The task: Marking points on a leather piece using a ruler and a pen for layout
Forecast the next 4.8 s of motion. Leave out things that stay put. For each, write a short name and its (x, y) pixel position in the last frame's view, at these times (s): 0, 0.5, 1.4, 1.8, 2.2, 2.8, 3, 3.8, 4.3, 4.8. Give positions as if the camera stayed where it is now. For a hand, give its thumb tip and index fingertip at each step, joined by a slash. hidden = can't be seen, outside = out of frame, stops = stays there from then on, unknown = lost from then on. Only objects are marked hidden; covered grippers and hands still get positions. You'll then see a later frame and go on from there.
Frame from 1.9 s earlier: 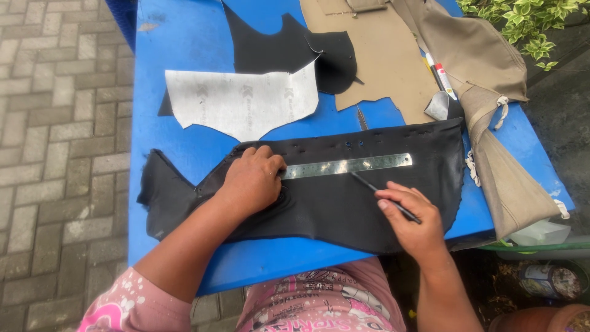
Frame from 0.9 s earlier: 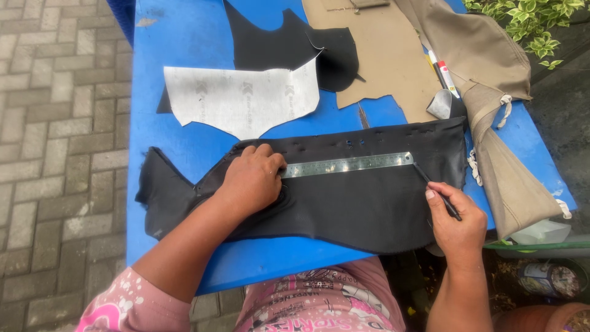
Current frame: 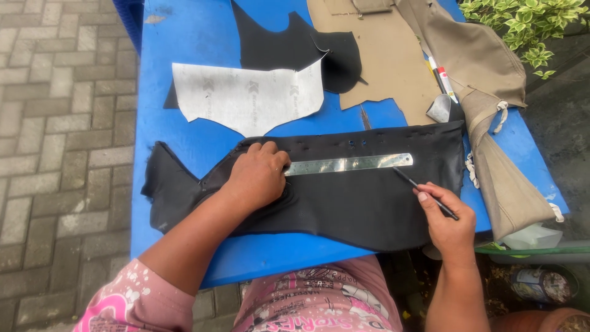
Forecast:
black pen: (427, 194) (353, 185) (421, 186) (320, 201) (393, 191) (414, 196) (339, 204) (441, 191) (340, 188) (406, 175)
right hand: (419, 194)/(420, 188) (344, 189)/(342, 181) (405, 180)/(405, 171) (311, 207)/(309, 199) (387, 194)/(385, 189) (405, 194)/(404, 188) (330, 212)/(329, 203) (435, 189)/(436, 183) (332, 191)/(329, 184) (398, 177)/(398, 171)

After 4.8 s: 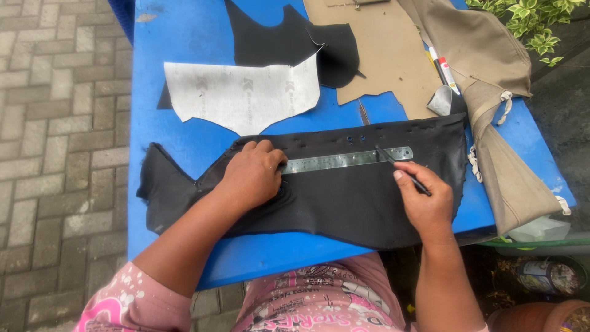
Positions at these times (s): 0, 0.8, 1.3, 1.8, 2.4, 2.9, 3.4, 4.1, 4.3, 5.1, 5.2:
black pen: (404, 171) (437, 169) (434, 185) (368, 200) (299, 211) (312, 190) (329, 162) (444, 158) (447, 166) (321, 156) (312, 157)
left hand: (275, 174)/(278, 161) (275, 173)/(278, 161) (274, 172)/(278, 162) (275, 173)/(279, 161) (277, 165)/(284, 157) (268, 162)/(279, 148) (276, 170)/(279, 139) (277, 166)/(284, 144) (277, 167)/(284, 146) (314, 213)/(312, 180) (315, 213)/(311, 179)
right hand: (396, 173)/(396, 167) (431, 168)/(432, 159) (428, 186)/(428, 179) (355, 202)/(359, 195) (293, 216)/(289, 210) (304, 196)/(300, 187) (320, 156)/(320, 163) (445, 146)/(435, 151) (446, 157)/(437, 160) (312, 154)/(314, 147) (303, 155)/(304, 149)

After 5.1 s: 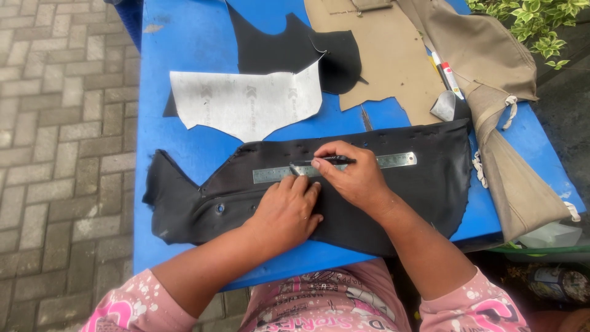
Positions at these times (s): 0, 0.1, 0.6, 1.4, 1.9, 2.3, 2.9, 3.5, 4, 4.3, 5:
black pen: (324, 162) (315, 164) (288, 164) (394, 156) (454, 168) (433, 189) (343, 216) (392, 200) (443, 193) (441, 179) (355, 171)
left hand: (318, 219)/(315, 186) (318, 219)/(315, 185) (320, 219)/(311, 192) (319, 219)/(316, 186) (322, 219)/(319, 185) (319, 219)/(317, 187) (319, 216)/(321, 172) (317, 215)/(322, 169) (317, 214)/(321, 170) (320, 214)/(325, 171) (319, 218)/(317, 187)
right hand: (314, 160)/(316, 154) (306, 162)/(307, 155) (281, 162)/(282, 158) (388, 150)/(388, 147) (454, 162)/(454, 162) (431, 182)/(434, 187) (334, 216)/(335, 214) (386, 197)/(386, 196) (439, 186)/(440, 185) (441, 173)/(439, 170) (347, 164)/(347, 167)

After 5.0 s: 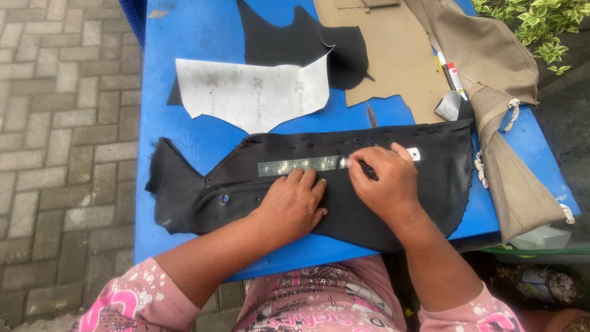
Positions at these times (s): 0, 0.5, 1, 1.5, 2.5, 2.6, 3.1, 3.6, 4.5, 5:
black pen: (360, 166) (294, 160) (332, 152) (437, 152) (416, 194) (398, 196) (342, 201) (351, 198) (411, 167) (441, 172)
left hand: (322, 212)/(321, 181) (321, 209)/(310, 192) (323, 212)/(320, 183) (324, 211)/(321, 182) (322, 211)/(323, 179) (324, 210)/(323, 176) (321, 211)/(313, 188) (320, 210)/(311, 188) (321, 211)/(314, 187) (324, 211)/(315, 193)
right hand: (352, 159)/(352, 161) (283, 159)/(283, 159) (323, 148)/(320, 148) (435, 145)/(433, 144) (409, 188)/(411, 191) (391, 191)/(393, 193) (333, 201)/(337, 198) (343, 198)/(345, 196) (403, 162)/(405, 162) (439, 170)/(438, 167)

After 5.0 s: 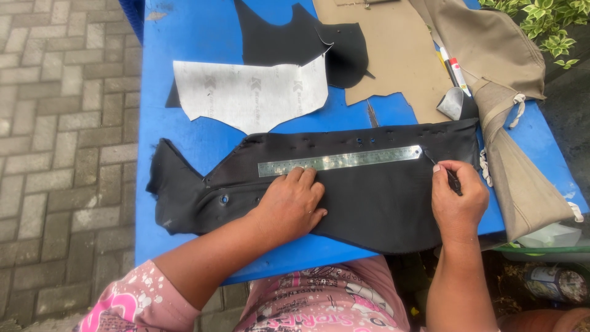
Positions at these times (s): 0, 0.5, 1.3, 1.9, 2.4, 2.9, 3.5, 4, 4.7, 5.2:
black pen: (442, 172) (399, 192) (346, 201) (340, 205) (336, 206) (344, 204) (345, 200) (350, 196) (353, 200) (410, 183)
right hand: (441, 169)/(440, 166) (391, 188)/(393, 189) (339, 202)/(341, 197) (330, 209)/(331, 202) (328, 211)/(328, 204) (335, 206)/(335, 200) (335, 201)/(335, 195) (341, 198)/(343, 192) (344, 204)/(345, 199) (406, 180)/(407, 178)

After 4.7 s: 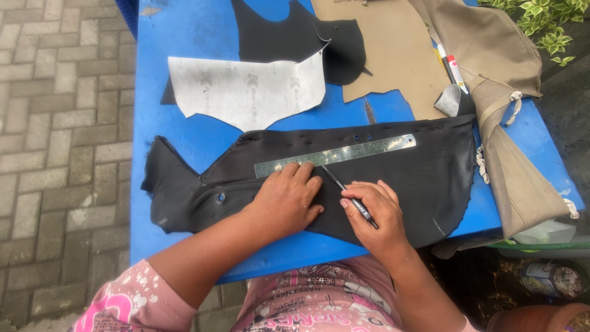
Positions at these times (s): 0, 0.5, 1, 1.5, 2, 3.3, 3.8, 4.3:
black pen: (350, 197) (408, 180) (431, 171) (429, 170) (414, 154) (334, 180) (347, 179) (437, 177)
steel ruler: (336, 156) (334, 155) (333, 155) (335, 155) (336, 154) (337, 167) stops
right hand: (342, 201)/(343, 196) (404, 177)/(405, 175) (427, 165)/(429, 164) (424, 164)/(426, 162) (410, 148)/(410, 147) (323, 178)/(324, 177) (337, 178)/(335, 175) (433, 172)/(432, 169)

